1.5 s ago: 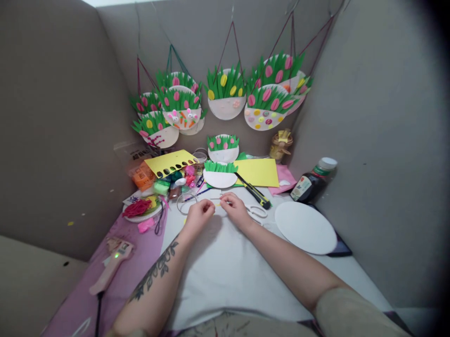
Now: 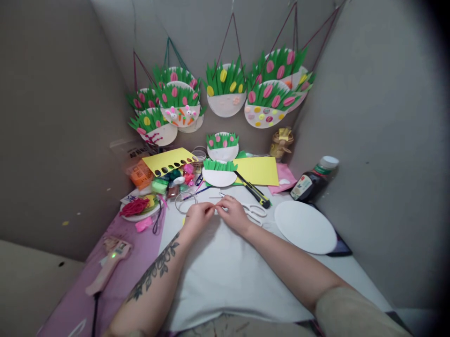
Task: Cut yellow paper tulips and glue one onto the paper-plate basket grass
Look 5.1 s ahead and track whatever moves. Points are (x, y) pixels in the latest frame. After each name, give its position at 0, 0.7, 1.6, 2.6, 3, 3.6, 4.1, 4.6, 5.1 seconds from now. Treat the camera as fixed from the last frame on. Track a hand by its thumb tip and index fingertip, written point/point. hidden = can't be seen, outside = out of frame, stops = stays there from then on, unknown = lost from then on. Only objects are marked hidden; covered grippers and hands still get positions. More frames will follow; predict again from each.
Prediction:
yellow paper tulip: (214, 207) (212, 199) (215, 207) (206, 202) (206, 203) (206, 205) (213, 205) stops
left hand: (213, 210)/(217, 211) (209, 203)/(210, 205) (214, 208)/(215, 210) (208, 203)/(205, 206) (207, 205)/(204, 207) (206, 207)/(204, 210) (211, 206)/(209, 211) stops
right hand: (218, 207)/(215, 209) (235, 191)/(233, 195) (220, 204)/(220, 206) (213, 211)/(210, 208) (219, 213)/(214, 216) (211, 214)/(210, 212) (216, 204)/(215, 201) stops

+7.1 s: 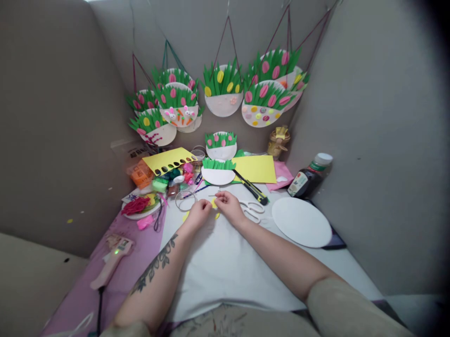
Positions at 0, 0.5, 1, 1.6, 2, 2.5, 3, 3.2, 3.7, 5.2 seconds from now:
yellow paper tulip: (214, 203) (214, 203) (215, 203) (213, 202) (212, 202) (213, 201) (212, 201) (211, 202) (211, 203) (208, 213)
left hand: (211, 204)/(211, 209) (212, 206)/(211, 210) (214, 207)/(212, 210) (211, 203)/(212, 205) (209, 202)/(211, 203) (210, 201)/(212, 202) (210, 201)/(211, 203) (209, 201)/(210, 205) (207, 201)/(208, 204) (184, 212)/(186, 210)
right hand: (216, 201)/(216, 196) (216, 200)/(217, 195) (214, 201)/(214, 197) (214, 200)/(218, 200) (213, 201)/(216, 203) (213, 199)/(216, 203) (213, 200)/(214, 205) (212, 202)/(214, 206) (215, 204)/(216, 207) (210, 207)/(210, 207)

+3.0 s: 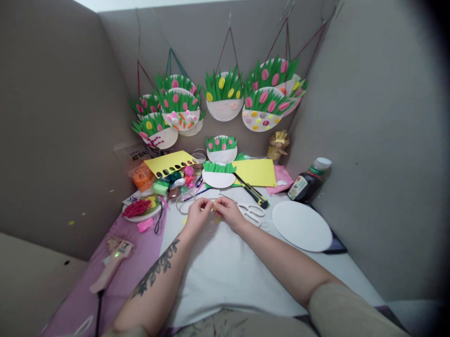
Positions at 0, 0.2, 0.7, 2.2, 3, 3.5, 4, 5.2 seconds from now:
thin roll of tape: (186, 203) (186, 203) (186, 203) (187, 203) (206, 207) (215, 205) (213, 202) (194, 203)
yellow paper tulip: (213, 204) (212, 205) (212, 206) (209, 217) stops
left hand: (211, 203)/(212, 206) (210, 204)/(211, 208) (208, 204)/(208, 207) (184, 215)/(187, 213) (195, 200)/(196, 203) (208, 206)/(207, 209) (208, 207)/(207, 210) (193, 210)/(195, 214)
right hand: (214, 203)/(215, 208) (213, 205)/(215, 209) (216, 207)/(216, 210) (211, 210)/(211, 210) (217, 207)/(213, 200) (218, 204)/(216, 198) (218, 203)/(217, 202) (223, 218)/(215, 213)

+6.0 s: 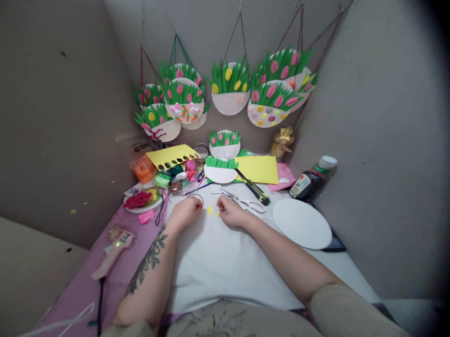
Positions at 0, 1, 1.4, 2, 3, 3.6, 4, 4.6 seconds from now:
yellow paper petal: (219, 214) (216, 202) stops
left hand: (199, 208)/(202, 209) (212, 202)/(211, 209) stops
right hand: (224, 214)/(217, 207) (218, 205)/(217, 201) stops

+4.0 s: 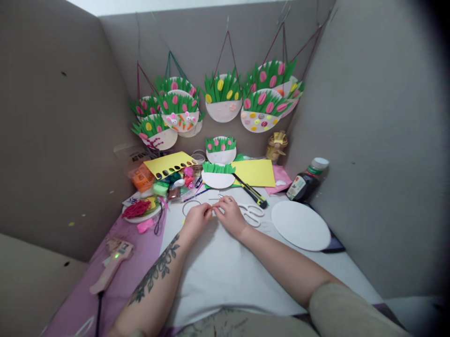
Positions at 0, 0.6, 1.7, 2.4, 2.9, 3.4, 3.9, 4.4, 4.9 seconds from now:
yellow paper tulip: (209, 218) (209, 218) (209, 218) (209, 218) (209, 218) (209, 218) (214, 216) (215, 205) (214, 208)
left hand: (209, 211)/(213, 213) (210, 212)/(213, 214) (210, 210)/(212, 213) (211, 208)/(211, 211) (214, 209)/(213, 210) (206, 208)/(208, 210) (209, 217)/(209, 217) (211, 208)/(211, 208) (210, 209)/(213, 204)

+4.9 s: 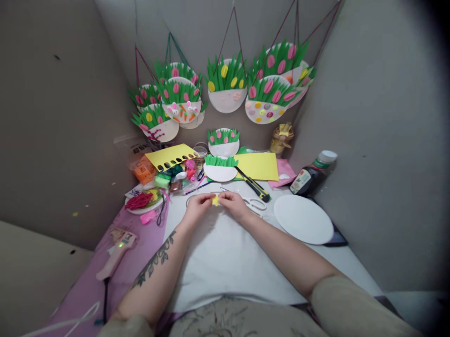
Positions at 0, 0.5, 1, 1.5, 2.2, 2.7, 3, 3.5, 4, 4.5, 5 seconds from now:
white-handled scissors: (250, 203) (250, 203) (250, 203) (250, 203) (250, 203) (250, 203) (250, 203) (250, 203) (250, 203) (250, 203) (237, 197)
right hand: (218, 200)/(219, 202) (219, 199)/(220, 201) (219, 199)/(219, 201) (219, 200)/(219, 201) (220, 200)/(220, 202) (219, 200)/(219, 201) (219, 199)/(220, 201) (220, 199)/(220, 201) (219, 198)/(219, 201) (218, 199)/(219, 203) (242, 200)/(241, 201)

